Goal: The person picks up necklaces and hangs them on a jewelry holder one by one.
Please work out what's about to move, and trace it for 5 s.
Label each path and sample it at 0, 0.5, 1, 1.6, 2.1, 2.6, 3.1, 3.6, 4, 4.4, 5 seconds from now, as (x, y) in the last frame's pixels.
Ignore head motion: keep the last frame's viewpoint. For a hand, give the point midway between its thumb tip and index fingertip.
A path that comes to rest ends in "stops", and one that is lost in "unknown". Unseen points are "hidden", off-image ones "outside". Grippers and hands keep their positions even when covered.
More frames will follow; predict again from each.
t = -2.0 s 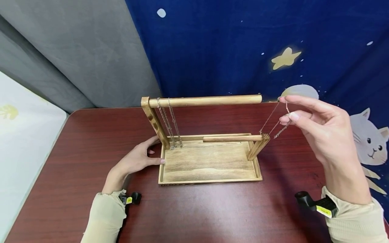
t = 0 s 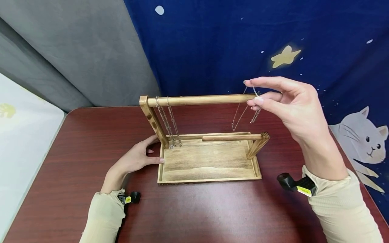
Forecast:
thin chain necklace: (246, 109) (233, 110) (221, 110) (207, 115) (197, 117) (191, 118) (185, 118) stops
right hand: (251, 90) (232, 93) (215, 95) (197, 99) (186, 104) (181, 106) (178, 108) (180, 113) (181, 118) (185, 126) (191, 133)

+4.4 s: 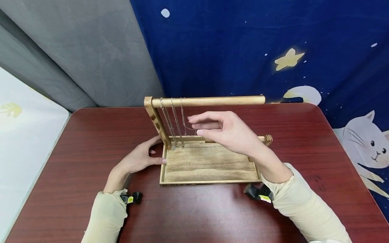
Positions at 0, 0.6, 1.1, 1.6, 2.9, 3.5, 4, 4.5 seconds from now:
right hand: (189, 127) (194, 134) (203, 136) (212, 141) (220, 156) (219, 154) (222, 155) (221, 149)

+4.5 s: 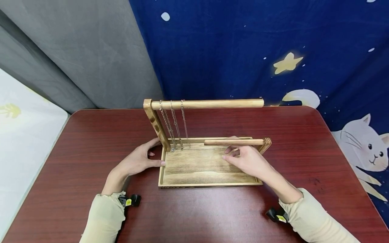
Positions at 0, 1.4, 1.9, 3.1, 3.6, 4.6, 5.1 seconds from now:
right hand: (220, 151) (217, 152) (217, 155) (212, 154) (218, 156) (218, 153) (212, 148)

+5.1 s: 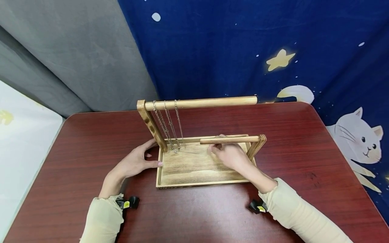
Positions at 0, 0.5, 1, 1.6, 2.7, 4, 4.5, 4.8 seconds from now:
silver pendant necklace: (199, 151) (200, 150) (199, 151) (200, 154) (206, 161) (226, 157) (243, 155) (258, 150)
right hand: (208, 147) (204, 148) (203, 148) (205, 154) (205, 160) (224, 153) (244, 145) (261, 142)

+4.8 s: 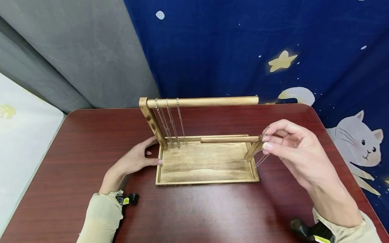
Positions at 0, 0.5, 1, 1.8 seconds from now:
silver pendant necklace: (259, 150) (272, 148) (285, 136) hidden
right hand: (261, 142) (281, 139) (294, 124) unknown

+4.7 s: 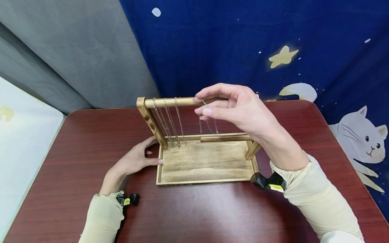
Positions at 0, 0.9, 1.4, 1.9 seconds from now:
silver pendant necklace: (206, 119) (196, 122) stops
right hand: (196, 104) (194, 116) (200, 118) unknown

